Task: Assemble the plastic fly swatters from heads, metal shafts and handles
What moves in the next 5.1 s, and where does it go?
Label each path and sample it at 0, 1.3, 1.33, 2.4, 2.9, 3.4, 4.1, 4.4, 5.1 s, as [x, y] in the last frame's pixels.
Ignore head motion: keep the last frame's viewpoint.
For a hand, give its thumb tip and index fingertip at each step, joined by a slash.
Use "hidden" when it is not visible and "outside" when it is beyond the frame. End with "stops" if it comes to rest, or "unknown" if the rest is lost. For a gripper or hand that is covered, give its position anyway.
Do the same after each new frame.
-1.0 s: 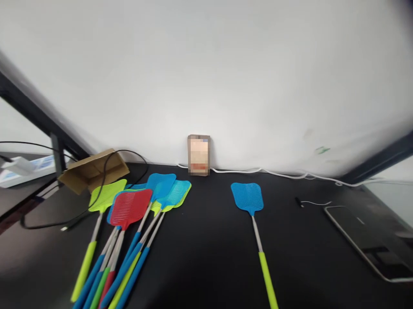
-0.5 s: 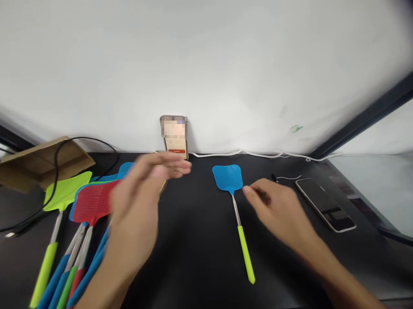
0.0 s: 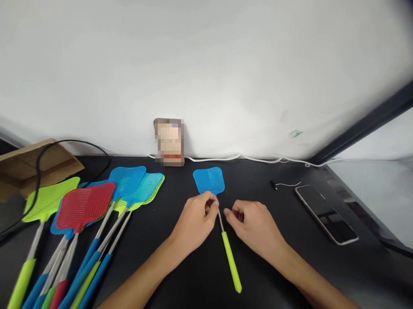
blue fly swatter head: [209, 180] [214, 171] [213, 171] [222, 179] [217, 184] [215, 176] [212, 176] [219, 179] [256, 158]
metal shaft: [220, 218] [222, 216] [222, 215] [236, 232] [231, 250] [208, 242] [204, 242] [206, 251] [209, 249]
lime green handle: [232, 262] [221, 257] [221, 258] hidden hidden hidden [226, 208] stops
left hand: [218, 202]/[220, 210] [222, 207]/[228, 221] [222, 206]/[226, 222] [228, 215]/[241, 229] [226, 213]/[230, 228] [214, 204]/[220, 201] [211, 201]/[215, 206] [215, 203]/[219, 215] [217, 207]/[220, 216]
right hand: [229, 214]/[236, 226] [218, 228]/[212, 248] [218, 229]/[212, 249] unknown

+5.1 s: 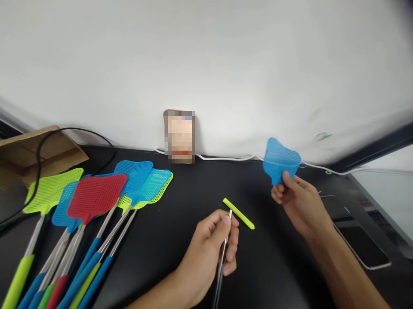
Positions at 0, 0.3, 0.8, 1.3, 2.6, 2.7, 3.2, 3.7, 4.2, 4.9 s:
blue fly swatter head: [281, 160] [246, 181] [240, 186] stops
metal shaft: [222, 260] [210, 242] [210, 224] [230, 221] [214, 219] [213, 219] [208, 211] [212, 183] [213, 187] [215, 179]
lime green handle: [239, 214] [239, 214] [239, 214] [241, 215] [234, 212] [234, 214] [237, 203] [240, 216] [239, 232] [236, 209]
left hand: [233, 213]/[235, 224] [220, 202]/[214, 200] [212, 203]/[214, 198] [221, 213]/[212, 225] [213, 216]/[211, 228] [211, 215]/[208, 224] [209, 204]/[207, 216] [215, 180]/[216, 189] [209, 176]/[213, 185] [223, 190]/[227, 196]
right hand: [281, 171]/[282, 183] [254, 187]/[262, 200] [250, 194]/[253, 191] [241, 204]/[252, 214] [235, 214]/[238, 219] [236, 214]/[237, 218] [236, 203]/[237, 213] [236, 211]/[236, 217] [237, 232]/[239, 234] [233, 214]/[233, 216]

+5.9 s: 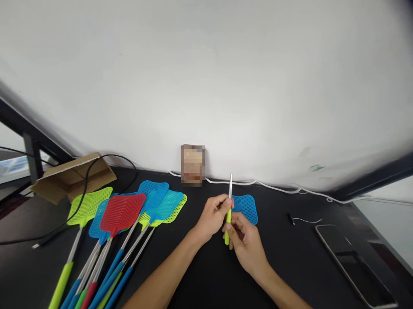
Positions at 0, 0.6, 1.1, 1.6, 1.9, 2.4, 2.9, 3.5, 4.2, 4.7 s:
blue fly swatter head: [245, 209] [245, 209] [245, 209] [245, 209] [240, 207] [249, 202] [270, 186] [271, 188] [271, 188] [268, 188]
metal shaft: [230, 196] [223, 196] [220, 199] [219, 198] [216, 198] [229, 204] [240, 214] stops
lime green handle: [228, 227] [236, 225] [232, 225] [215, 235] [218, 231] [216, 238] [209, 248] stops
left hand: [232, 199]/[231, 211] [227, 199]/[233, 206] [222, 196]/[226, 210] [218, 193]/[221, 210] [217, 190]/[221, 201] [232, 204]/[235, 203] [243, 216]/[248, 211] [244, 219]/[251, 211] [244, 219]/[252, 213] [242, 216]/[252, 213]
right hand: [226, 224]/[225, 229] [234, 224]/[228, 219] [232, 232]/[223, 224] [236, 231]/[231, 235] [242, 208]/[254, 201] [254, 203]/[259, 213] [265, 199]/[261, 202] [266, 199]/[261, 204] [266, 200]/[262, 205] [263, 201]/[259, 208]

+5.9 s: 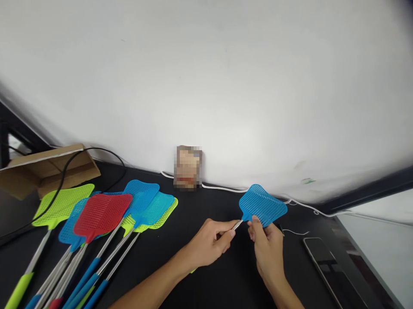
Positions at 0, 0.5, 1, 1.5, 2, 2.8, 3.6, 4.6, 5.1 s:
blue fly swatter head: [262, 206] [259, 203] [259, 202] [263, 211] [273, 215] [286, 227] stops
metal shaft: [233, 228] [232, 228] [232, 231] [258, 246] [274, 249] hidden hidden [294, 262] [294, 262]
lime green handle: [193, 270] [196, 274] [208, 275] [259, 300] [278, 304] outside stops
blue fly swatter head: [159, 208] [159, 208] [159, 208] [159, 208] [159, 208] hidden [222, 185] [213, 187] [220, 189]
metal shaft: [116, 252] [116, 252] [116, 252] [116, 252] [116, 252] hidden [227, 227] [225, 228] [225, 241]
blue handle: [83, 291] [83, 291] [83, 291] [83, 291] hidden hidden [232, 276] [240, 278] [229, 299]
left hand: [237, 231]/[245, 221] [237, 229]/[242, 235] [235, 227]/[236, 223] [226, 232]/[226, 238] [122, 258]/[115, 258] unknown
right hand: [253, 217]/[250, 229] [250, 215]/[247, 228] [241, 217]/[240, 231] [258, 227]/[268, 243] [270, 224]/[278, 238] [248, 222]/[259, 238] [259, 220]/[262, 237] [235, 250]/[236, 264] [222, 274]/[222, 303]

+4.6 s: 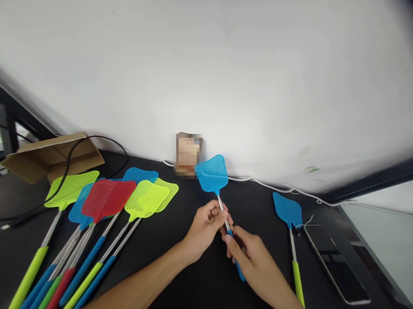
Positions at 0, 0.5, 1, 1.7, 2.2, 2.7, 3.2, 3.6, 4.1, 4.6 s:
blue fly swatter head: [212, 174] [220, 177] [233, 179] [243, 192] [248, 202] [265, 199] [244, 206] [238, 208] stops
metal shaft: [223, 213] [223, 223] [218, 239] [213, 249] [219, 260] [223, 260] [211, 227] [202, 256] [216, 256] [219, 229]
blue handle: [237, 257] [226, 275] [232, 262] [240, 244] [213, 226] [190, 211] [190, 211] [190, 211] [198, 219] [210, 232]
left hand: [229, 210]/[229, 213] [230, 213]/[228, 223] [230, 212]/[233, 205] [232, 217]/[236, 227] [236, 223]/[235, 241] [240, 233]/[238, 252] [225, 212]/[223, 211] [224, 218]/[229, 220] [201, 197]/[190, 208] [210, 212]/[204, 218]
right hand: [232, 232]/[233, 246] [219, 253]/[219, 279] unknown

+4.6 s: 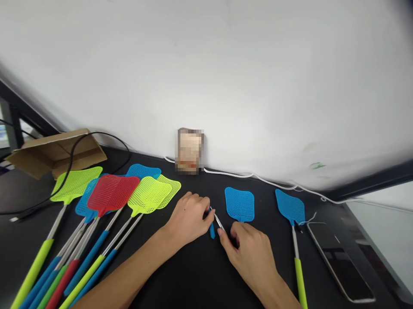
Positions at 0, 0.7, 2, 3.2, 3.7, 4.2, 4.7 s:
metal shaft: [220, 224] [229, 235] [245, 217] [279, 210] [268, 218] [262, 220] [252, 220]
blue handle: [212, 227] [212, 223] [218, 211] [229, 226] [228, 223] [226, 222] [223, 225]
left hand: [211, 208]/[205, 213] [217, 214]/[205, 222] [220, 207]/[217, 213] [233, 230]/[237, 227] [230, 227]/[236, 223] [228, 227]/[230, 225] [233, 227]/[236, 228]
right hand: [223, 229]/[235, 243] [224, 232]/[235, 243] [248, 221]/[248, 235] [269, 215]/[258, 212] [283, 209]/[268, 211] [267, 215]/[251, 216] [258, 215]/[244, 217]

